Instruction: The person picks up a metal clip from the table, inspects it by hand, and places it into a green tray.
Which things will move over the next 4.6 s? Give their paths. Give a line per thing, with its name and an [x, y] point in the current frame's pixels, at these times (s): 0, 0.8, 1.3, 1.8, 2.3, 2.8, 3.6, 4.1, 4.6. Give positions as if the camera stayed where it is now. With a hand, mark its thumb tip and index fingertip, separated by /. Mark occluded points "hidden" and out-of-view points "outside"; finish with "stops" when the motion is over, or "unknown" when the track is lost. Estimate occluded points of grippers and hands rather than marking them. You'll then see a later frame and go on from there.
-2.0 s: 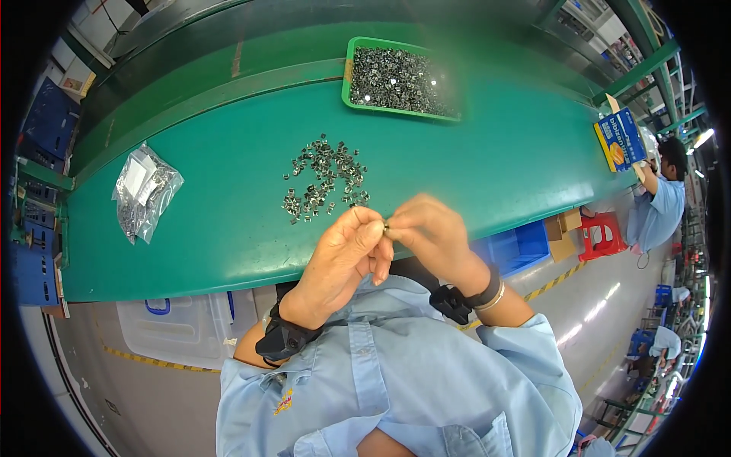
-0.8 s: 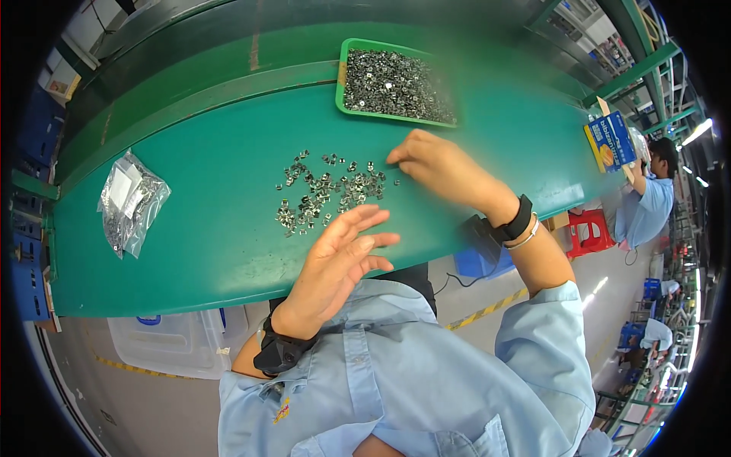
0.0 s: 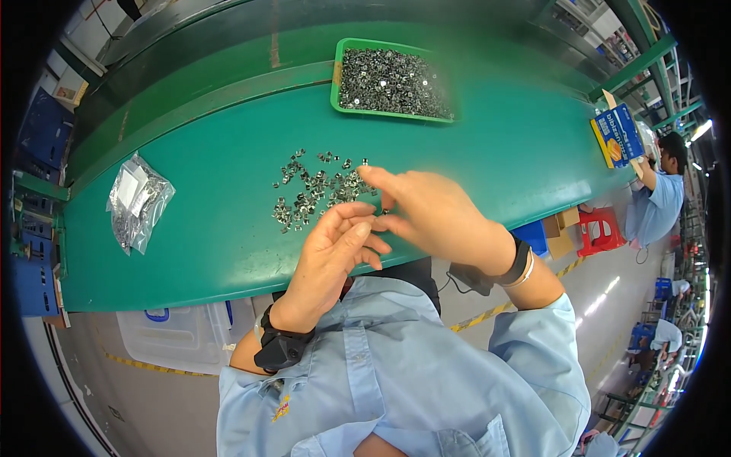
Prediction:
small metal clip: hidden [367, 224] [363, 227] [366, 225] [365, 222] [368, 224] [374, 231] [373, 239] [373, 243]
left hand: [361, 224]/[372, 210] [353, 214]/[368, 229] [350, 213]/[364, 236] [352, 216]/[369, 240] [349, 214]/[369, 229] [354, 220]/[365, 229] [362, 225]/[368, 235] [357, 232]/[366, 238] [363, 236]/[365, 245]
right hand: [384, 216]/[366, 175] [381, 233]/[377, 213] [373, 232]/[373, 221] [375, 231]/[373, 220] [371, 228]/[370, 216] [374, 230]/[374, 218] [382, 237]/[383, 227] [378, 245]/[381, 234] [380, 248]/[380, 241]

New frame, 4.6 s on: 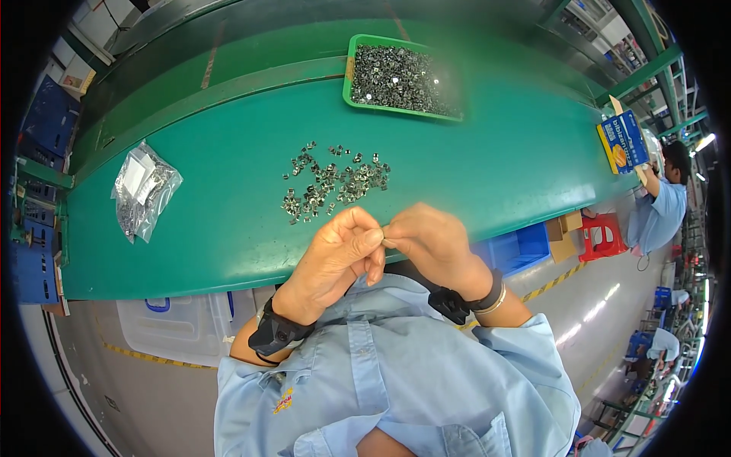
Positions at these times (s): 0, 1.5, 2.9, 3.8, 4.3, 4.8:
left hand: [373, 229]/[374, 238] [360, 216]/[373, 211] [370, 227]/[382, 230] [378, 231]/[385, 238] [373, 231]/[376, 241] [360, 221]/[374, 225]
right hand: [389, 242]/[390, 235] [412, 109]/[408, 101] [388, 238]/[392, 226] [397, 243]/[402, 232] [389, 247]/[395, 240] [420, 152]/[420, 147]

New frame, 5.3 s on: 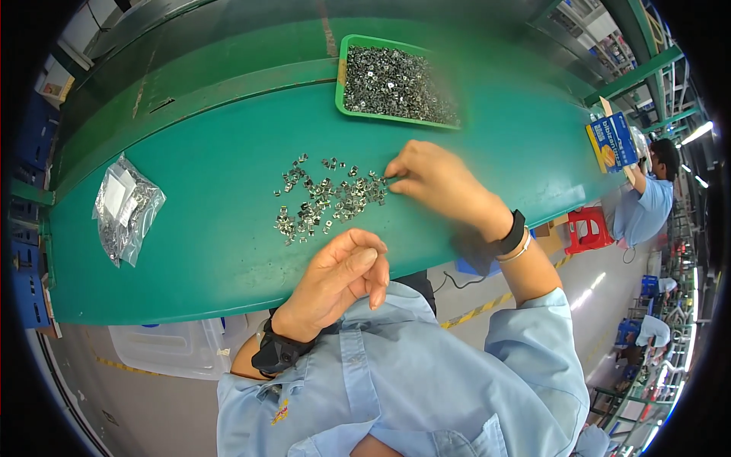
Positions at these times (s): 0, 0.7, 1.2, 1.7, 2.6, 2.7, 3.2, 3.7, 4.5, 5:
small metal clip: [386, 181] [380, 179] [382, 215] [381, 235] [393, 253] [393, 252] [390, 262] [388, 256] hidden hidden
left hand: [365, 250]/[380, 249] [367, 255]/[381, 254] [366, 224]/[380, 221] [369, 236]/[381, 234] [384, 257]/[386, 260] [381, 252]/[385, 257] [376, 256]/[381, 260] [374, 252]/[379, 259] [363, 239]/[375, 238] [368, 250]/[379, 246]
right hand: [400, 179]/[397, 170] [392, 181]/[388, 173] [392, 221]/[393, 208] [390, 238]/[393, 229] [398, 262]/[402, 254] [397, 260]/[401, 252] [392, 266]/[400, 258] [392, 261]/[397, 254] [431, 127]/[432, 119] [383, 172]/[374, 164]

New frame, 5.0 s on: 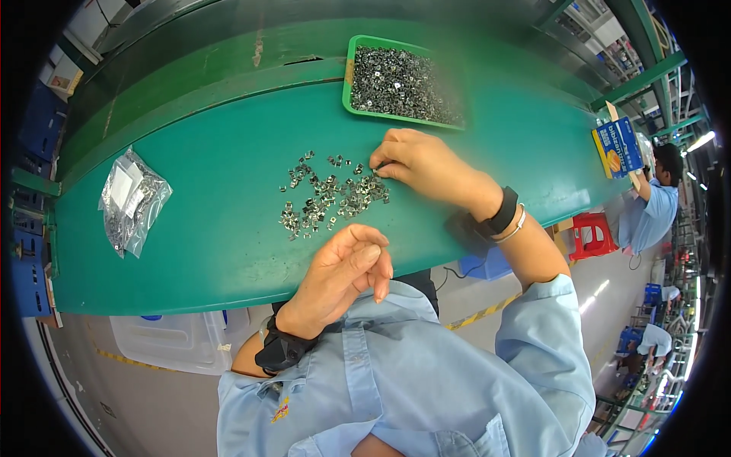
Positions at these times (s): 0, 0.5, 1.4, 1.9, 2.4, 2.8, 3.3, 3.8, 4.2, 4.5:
small metal clip: [376, 170] [404, 243] stops
small metal clip: hidden [389, 189] [378, 237] [379, 245] [386, 246] [390, 251] [393, 263] [402, 262] stops
left hand: [371, 247]/[382, 243] [369, 217]/[378, 204] [365, 227]/[382, 238] [367, 235]/[377, 244] [375, 249]/[382, 240] [377, 250]/[389, 247] [382, 259]/[387, 260] [390, 258]/[393, 263] stops
right hand: [387, 171]/[379, 164] [398, 198]/[401, 185] [387, 247]/[392, 233] [386, 250]/[393, 242] [393, 252]/[397, 242] [397, 254]/[402, 247] [397, 268]/[404, 259] [404, 266]/[413, 261] [404, 273]/[412, 268] [402, 273]/[408, 269]

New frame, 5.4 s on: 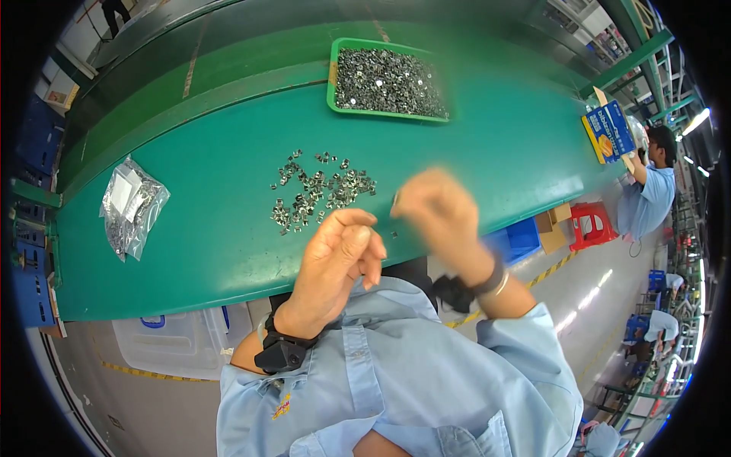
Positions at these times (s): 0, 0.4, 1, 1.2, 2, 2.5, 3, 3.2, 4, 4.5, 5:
small metal clip: [394, 235] [394, 235] [401, 230] [391, 239] [387, 242] [391, 249] [393, 251] [391, 252] [389, 245] hidden hidden
left hand: [360, 228]/[370, 223] [340, 224]/[351, 217] [359, 234]/[371, 230] [379, 240]/[388, 239] [373, 239]/[383, 242] [378, 246]/[383, 254] [377, 245]/[385, 253] [375, 241]/[382, 247] [374, 236]/[379, 246] [349, 228]/[363, 224] [347, 228]/[360, 223]
right hand: [401, 203]/[404, 198] [414, 171]/[413, 161] [403, 239]/[406, 227] [394, 245]/[401, 235] [394, 249]/[397, 239] [394, 256]/[400, 246] [395, 255]/[402, 246] [393, 257]/[399, 250] [390, 250]/[395, 243] [429, 88]/[429, 79] [386, 187]/[382, 178]

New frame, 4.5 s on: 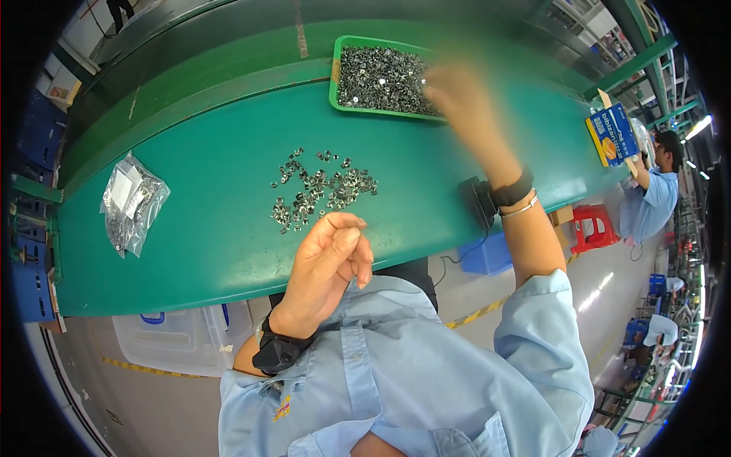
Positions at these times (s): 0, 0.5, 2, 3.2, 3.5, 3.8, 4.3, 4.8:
small metal clip: hidden [374, 183] [369, 229] [375, 238] [373, 239] [371, 244] [373, 243] [375, 240]
left hand: [348, 230]/[361, 225] [346, 229]/[359, 225] [356, 227]/[369, 227] [360, 235]/[370, 240] stops
right hand: [429, 89]/[430, 80] [385, 188]/[381, 179] [380, 234]/[380, 222] [381, 242]/[386, 232] stops

